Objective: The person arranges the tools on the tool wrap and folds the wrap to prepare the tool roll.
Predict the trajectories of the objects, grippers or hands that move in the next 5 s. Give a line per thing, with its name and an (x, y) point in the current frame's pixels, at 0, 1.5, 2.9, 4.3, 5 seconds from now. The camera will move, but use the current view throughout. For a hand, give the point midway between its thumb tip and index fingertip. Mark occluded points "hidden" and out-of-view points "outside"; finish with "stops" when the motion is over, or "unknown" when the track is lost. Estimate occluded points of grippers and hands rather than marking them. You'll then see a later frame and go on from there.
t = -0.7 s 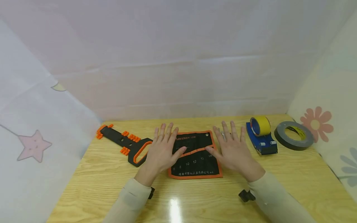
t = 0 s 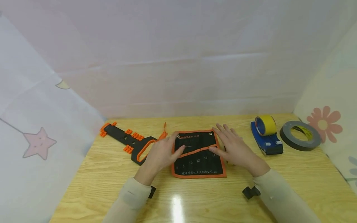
left hand: (178, 140) (180, 156) (181, 151) (179, 156) (180, 153)
right hand: (207, 138) (204, 148) (206, 154) (202, 147) (204, 153)

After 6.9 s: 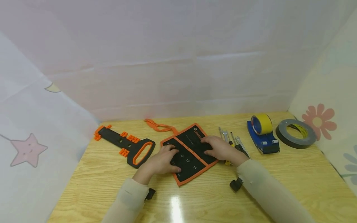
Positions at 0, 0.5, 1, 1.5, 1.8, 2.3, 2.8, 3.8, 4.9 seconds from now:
black-handled flathead screwdriver: (221, 136) (221, 136) (221, 136) (221, 136) (221, 136) (221, 136) (221, 136) (221, 136) (220, 145)
right hand: (198, 146) (199, 150) (200, 153) (201, 155) (201, 155) (202, 156) (202, 149) (221, 151) (220, 160)

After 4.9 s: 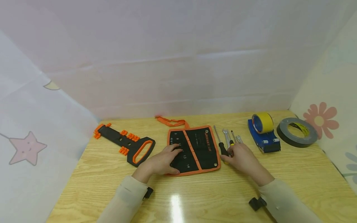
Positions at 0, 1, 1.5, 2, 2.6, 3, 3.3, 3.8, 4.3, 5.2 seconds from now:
black-handled flathead screwdriver: (221, 144) (226, 139) (227, 138) (227, 140) (225, 146) (226, 149) (226, 151) (225, 155) (223, 157) (217, 158)
right hand: (221, 159) (228, 149) (232, 146) (235, 146) (235, 146) (236, 148) (237, 149) (236, 151) (233, 154) (222, 156)

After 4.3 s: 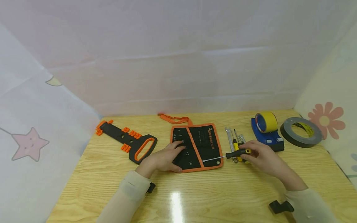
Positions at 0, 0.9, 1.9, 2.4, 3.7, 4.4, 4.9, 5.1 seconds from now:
black-handled flathead screwdriver: (226, 156) (220, 157) (210, 159) (204, 160) stops
right hand: (235, 153) (225, 155) (216, 158) (213, 158) (207, 160) (209, 155) (224, 143) (224, 142)

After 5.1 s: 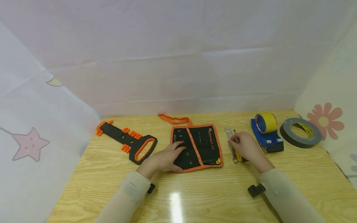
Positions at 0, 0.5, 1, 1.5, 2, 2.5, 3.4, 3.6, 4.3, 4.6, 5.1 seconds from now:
silver combination wrench: (231, 146) (232, 146) (230, 145) (231, 144) (231, 144) (231, 141) (227, 141) (225, 142) (222, 144) (221, 146) (219, 149)
right hand: (224, 142) (224, 142) (225, 144) (225, 144) (225, 143) (224, 138) (221, 142) (219, 144) (216, 145) (216, 147) (214, 150)

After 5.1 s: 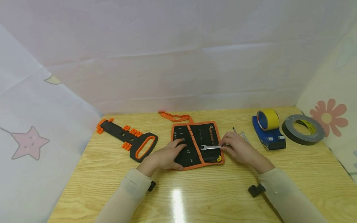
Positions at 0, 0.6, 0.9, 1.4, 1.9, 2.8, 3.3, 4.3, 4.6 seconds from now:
silver combination wrench: (220, 147) (215, 149) (212, 150) (207, 151) (206, 151) (210, 150) (205, 151) (201, 151) (201, 151)
right hand: (216, 148) (212, 151) (209, 151) (202, 152) (203, 150) (218, 151) (212, 150) (206, 151) (213, 149)

